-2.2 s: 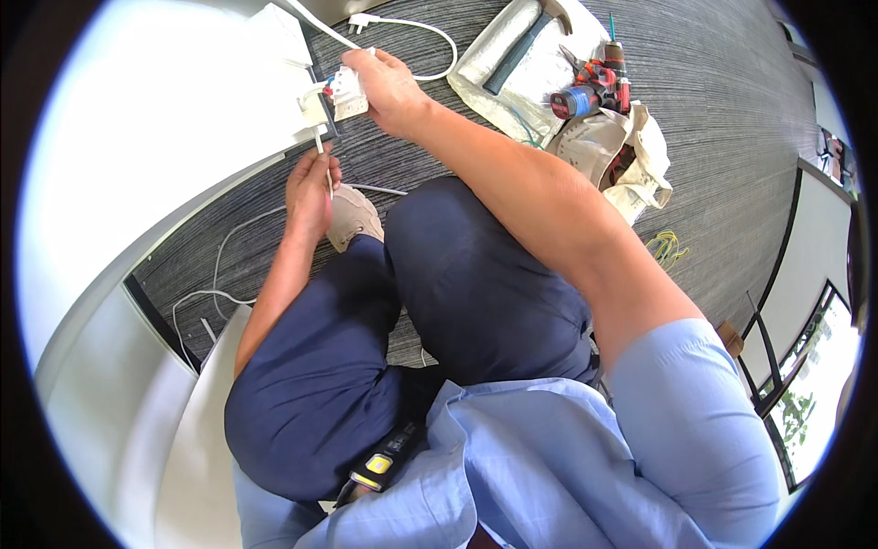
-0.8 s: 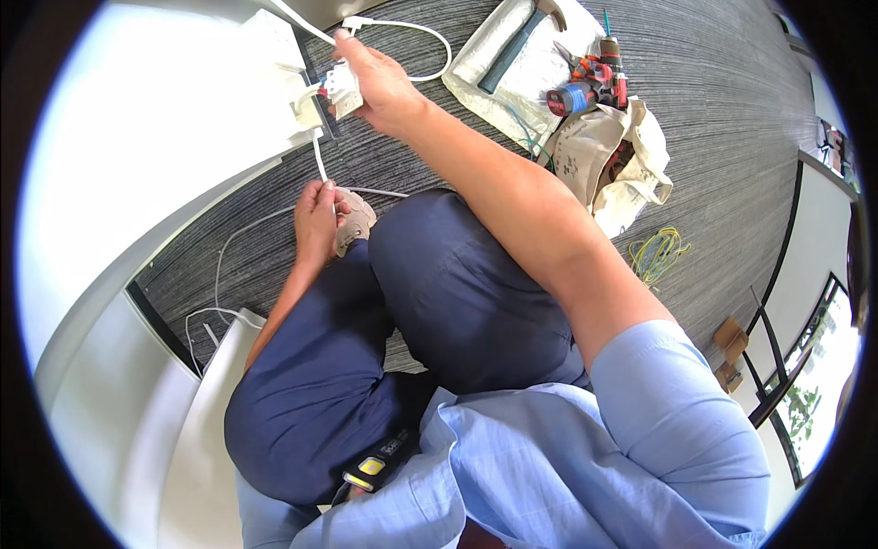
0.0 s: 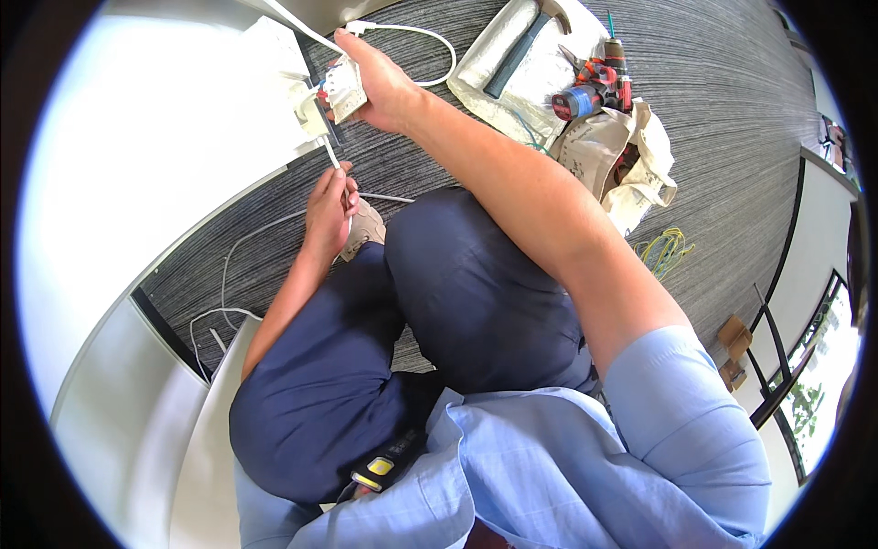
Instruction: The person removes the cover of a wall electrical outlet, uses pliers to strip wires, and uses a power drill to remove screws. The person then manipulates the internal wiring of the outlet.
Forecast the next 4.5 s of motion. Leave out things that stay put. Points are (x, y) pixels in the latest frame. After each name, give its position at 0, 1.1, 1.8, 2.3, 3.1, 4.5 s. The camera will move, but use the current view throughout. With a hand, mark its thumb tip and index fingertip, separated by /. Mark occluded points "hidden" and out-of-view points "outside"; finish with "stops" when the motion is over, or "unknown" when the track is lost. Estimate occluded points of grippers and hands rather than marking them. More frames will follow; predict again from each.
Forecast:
white electrical cable: (335, 162) (312, 166) (314, 180) (314, 180) (315, 173) (340, 165)
red-handled pliers: hidden hidden hidden hidden (624, 162) (361, 139)
cream canvas tool bag: (620, 163) (620, 163) (617, 174) (614, 174) (610, 173) (630, 180)
left hand: (338, 169)/(350, 165) (320, 179)/(323, 172) (301, 180)/(293, 177) (303, 190)/(300, 185) (324, 198)/(322, 191) (342, 160)/(353, 164)
right hand: (340, 32)/(325, 64) (316, 71)/(330, 76) (610, 179)/(601, 173) (629, 188)/(635, 182) (643, 164)/(635, 167) (379, 177)/(381, 172)

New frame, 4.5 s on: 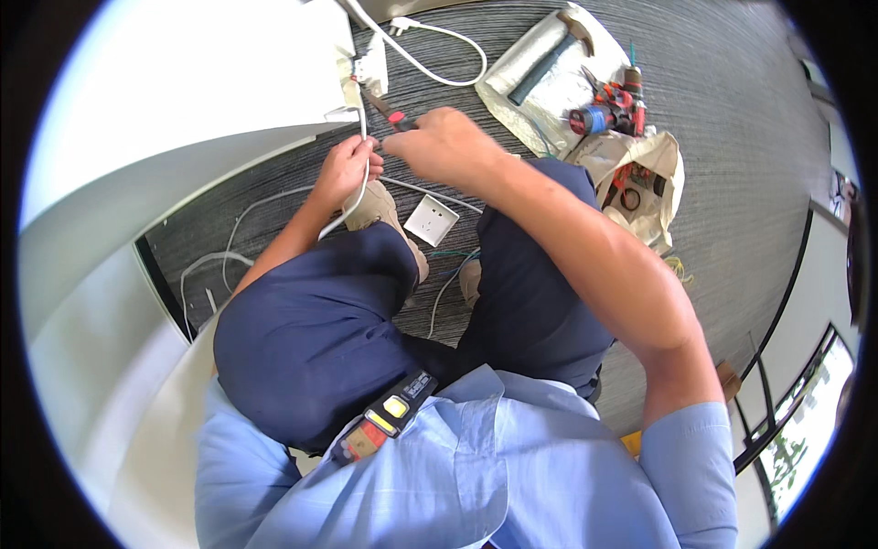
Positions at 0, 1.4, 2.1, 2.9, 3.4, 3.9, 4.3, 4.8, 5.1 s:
white socket faceplate: (373, 66) (373, 66) (373, 66) (406, 96) (415, 78) (392, 53) (418, 102) (420, 60) (409, 43)
white electrical cable: (365, 148) (356, 206) (370, 194) (356, 188) (360, 180) (367, 212) (352, 142) stops
red-handled pliers: (392, 117) (361, 103) (361, 103) (371, 128) (381, 98) (363, 103) (388, 126) (381, 108) (374, 77)
left hand: (368, 142)/(377, 149) (364, 155)/(366, 149) (368, 142)/(377, 136) (356, 128)/(368, 128) (350, 127)/(364, 124) (380, 137)/(379, 130) (356, 148)/(367, 149) (356, 148)/(368, 147) (356, 146)/(367, 140)
right hand: (403, 153)/(405, 150) (361, 147)/(375, 136) (356, 140)/(356, 141) (357, 162)/(353, 159) (361, 121)/(354, 120) (368, 140)/(361, 139) (374, 157)/(366, 148) (365, 92)/(371, 92) (358, 110)/(361, 115)

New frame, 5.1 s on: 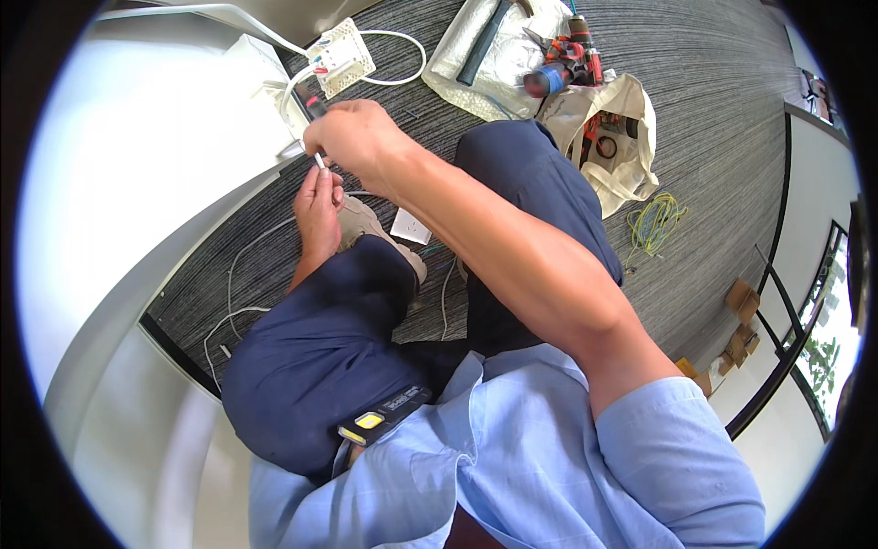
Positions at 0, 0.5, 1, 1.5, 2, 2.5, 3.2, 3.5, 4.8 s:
white socket faceplate: (342, 56) (363, 93) (365, 91) (363, 86) (367, 81) (370, 76) (366, 68) stops
white electrical cable: (321, 165) (309, 160) (313, 160) (316, 181) (319, 185) stops
red-handled pliers: (314, 104) (332, 131) (362, 137) (355, 118) (353, 123) (354, 125) (362, 118) (362, 119) (413, 156)
left hand: (321, 171)/(330, 161) (314, 166)/(322, 154) (315, 163)/(321, 154) (326, 204)/(326, 190) (313, 97)/(312, 92) (311, 99)/(312, 93) (323, 95)/(318, 95) (327, 94)/(321, 94) (330, 87)/(322, 92)
right hand: (308, 142)/(313, 145) (324, 169)/(323, 160) (350, 134)/(344, 129) (346, 146)/(343, 139) (348, 151)/(342, 147) (353, 153)/(350, 146) (363, 150)/(370, 140) (366, 150)/(369, 142) (556, 68)/(556, 87)

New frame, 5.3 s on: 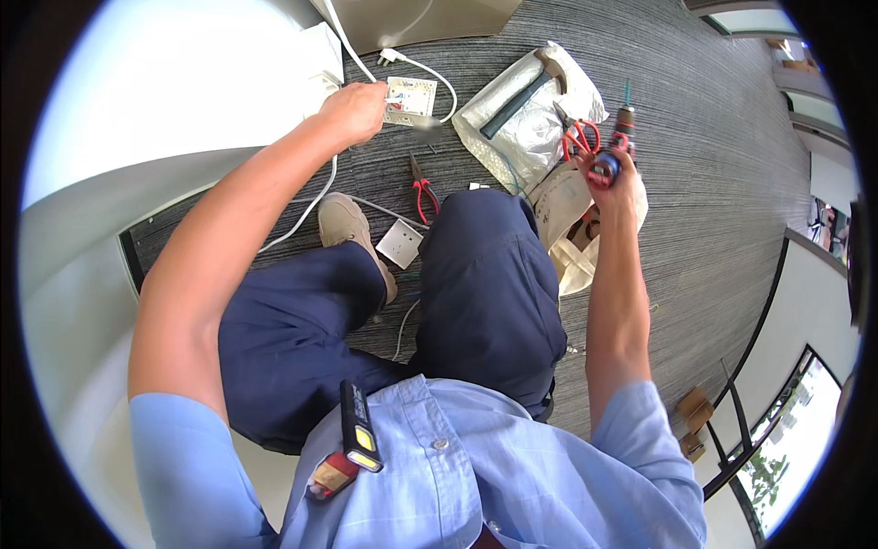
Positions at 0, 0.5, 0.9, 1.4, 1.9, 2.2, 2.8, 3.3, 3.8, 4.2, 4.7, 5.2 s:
red and black cordless drill: (615, 151) (709, 238) (624, 167) (509, 141) (506, 141) (505, 133) (509, 134) (517, 127) (509, 126) (510, 123) (509, 121) (533, 129)
right hand: (616, 148)/(606, 148) (744, 269)/(715, 198) (617, 166)/(616, 149) (500, 154)/(494, 142) (497, 147)/(487, 143) (497, 137)/(487, 140) (504, 134)/(491, 136) (514, 123)/(499, 126) (503, 123)/(490, 127) (503, 122)/(493, 126) (501, 117)/(491, 125) (539, 124)/(519, 128)

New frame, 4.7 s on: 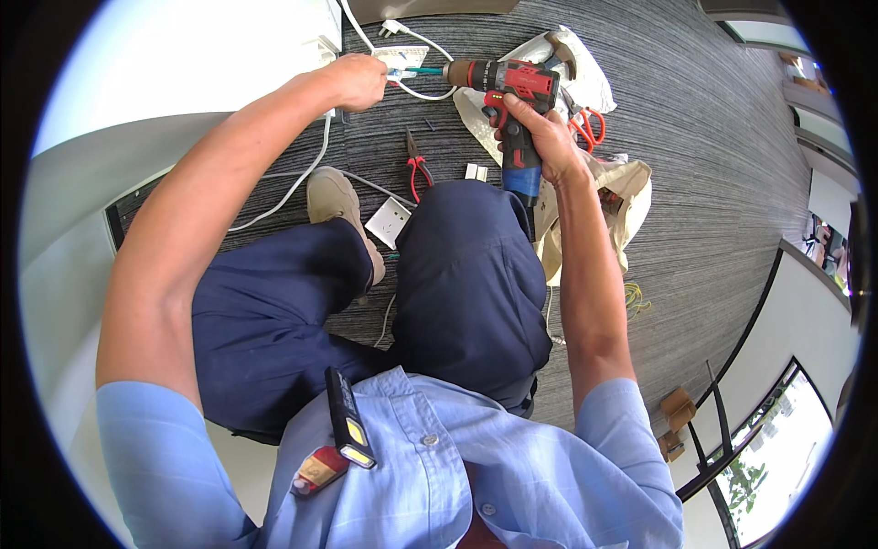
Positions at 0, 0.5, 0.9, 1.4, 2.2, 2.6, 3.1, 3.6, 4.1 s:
white socket faceplate: (401, 62) (400, 61) (399, 58) (399, 61) (394, 64) (397, 59) (399, 59) (454, 54) (451, 64)
red and black cordless drill: (516, 100) (541, 111) (624, 146) (613, 153) stops
right hand: (508, 96)/(496, 104) (547, 106)/(525, 109) (635, 134)/(623, 130) (635, 149)/(625, 145) (412, 57)/(410, 46) (415, 52)/(411, 42) (420, 51)/(418, 44) (477, 51)/(478, 46) (469, 63)/(474, 67)

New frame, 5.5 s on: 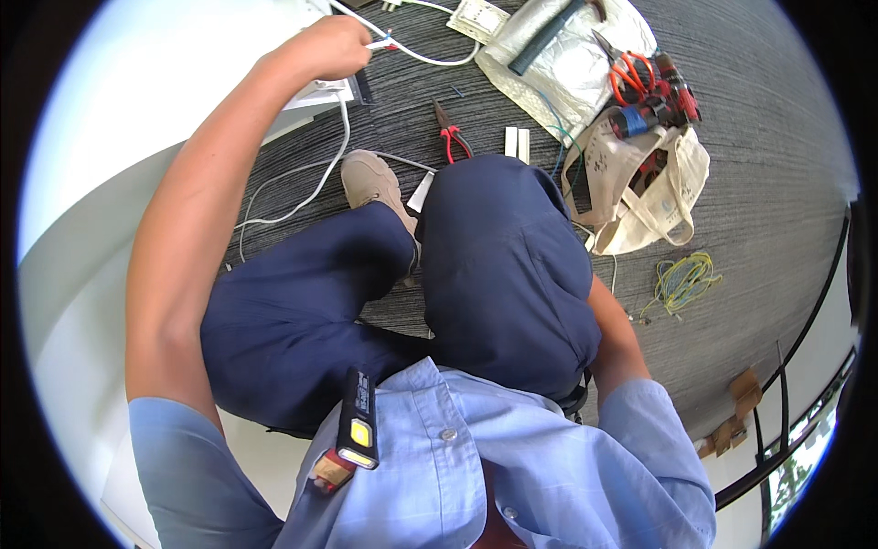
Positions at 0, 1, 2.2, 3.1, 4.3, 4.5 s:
left hand: (364, 54)/(352, 58) (355, 195)/(342, 194) (300, 282)/(319, 290) (336, 227)/(343, 203) (362, 217)/(365, 197) (387, 231)/(389, 206)
right hand: (485, 177)/(478, 187) (528, 168)/(515, 180) (143, 140)/(160, 83) (131, 178)/(128, 144) (169, 243)/(191, 226) (250, 258)/(265, 241)

